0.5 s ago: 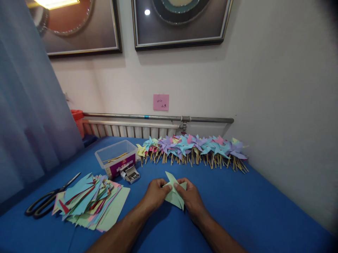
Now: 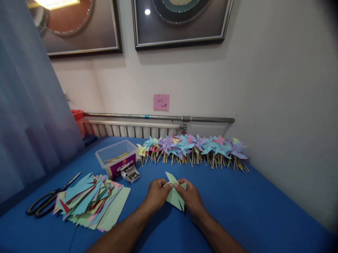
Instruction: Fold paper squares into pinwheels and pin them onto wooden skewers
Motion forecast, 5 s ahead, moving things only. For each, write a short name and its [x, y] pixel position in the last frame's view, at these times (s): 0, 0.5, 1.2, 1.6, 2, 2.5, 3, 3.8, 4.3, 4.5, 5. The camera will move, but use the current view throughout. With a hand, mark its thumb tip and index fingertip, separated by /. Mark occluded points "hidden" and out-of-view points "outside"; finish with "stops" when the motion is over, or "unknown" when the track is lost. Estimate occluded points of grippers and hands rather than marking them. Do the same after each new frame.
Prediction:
right hand: [173, 182]/[177, 186] [176, 180]/[177, 185] [178, 178]/[178, 183] [179, 176]/[180, 184] [176, 180]/[177, 185] [174, 181]/[177, 185] stops

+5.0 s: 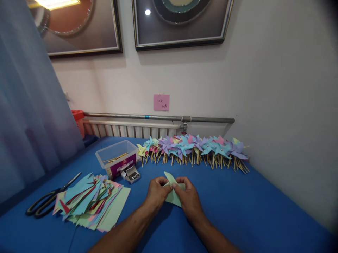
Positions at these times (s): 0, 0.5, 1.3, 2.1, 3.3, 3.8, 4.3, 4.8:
right hand: [174, 182]/[175, 182] [173, 183]/[176, 181] [174, 184]/[176, 181] [172, 182]/[175, 182] [178, 181]/[176, 171] [174, 184]/[172, 188] [172, 183]/[174, 189] [172, 185]/[174, 190]

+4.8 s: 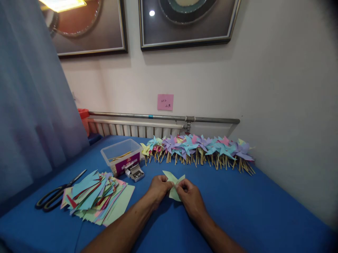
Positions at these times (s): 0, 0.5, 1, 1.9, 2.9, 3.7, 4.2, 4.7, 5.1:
light green paper pinwheel: [175, 186] [174, 184] [175, 186] [168, 179] [173, 179] [173, 179] [176, 184] stops
left hand: [175, 183]/[169, 185] [175, 181]/[174, 182] [178, 183]/[174, 184] [169, 175]/[163, 176] [175, 179]/[170, 182] [175, 177]/[172, 180] [178, 183]/[173, 185] stops
right hand: [176, 184]/[178, 190] [177, 180]/[180, 172] [175, 182]/[178, 176] [175, 193]/[172, 183] [174, 183]/[178, 191] [176, 178]/[177, 178] [176, 179]/[174, 182] unknown

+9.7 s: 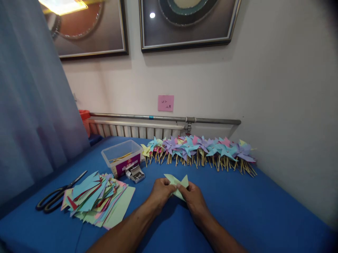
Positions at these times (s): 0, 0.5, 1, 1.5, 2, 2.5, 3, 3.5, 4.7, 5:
light green paper pinwheel: [177, 186] [177, 186] [180, 183] [181, 182] [179, 183] [180, 183] [182, 181] stops
left hand: [178, 186]/[174, 188] [178, 186]/[175, 188] [162, 171]/[162, 177] [138, 175]/[139, 176] [140, 176]/[141, 178] [139, 172]/[138, 175] [158, 186]/[157, 187] [155, 186]/[159, 189] [156, 186]/[159, 187] [156, 184]/[156, 187]
right hand: [175, 182]/[174, 182] [176, 183]/[174, 182] [180, 179]/[178, 179] [181, 179]/[180, 180] [180, 180]/[177, 180] [182, 181]/[179, 181] stops

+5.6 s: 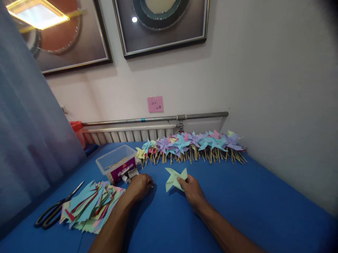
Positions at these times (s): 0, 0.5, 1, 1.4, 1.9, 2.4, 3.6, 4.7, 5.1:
small metal thumbtack: [152, 187] [155, 184] [157, 181] [159, 178] hidden hidden hidden hidden hidden
left hand: [150, 184]/[152, 185] [150, 185]/[153, 188] [151, 183]/[152, 184] [160, 177]/[161, 181] [168, 180]/[170, 183] [167, 181]/[168, 183] stops

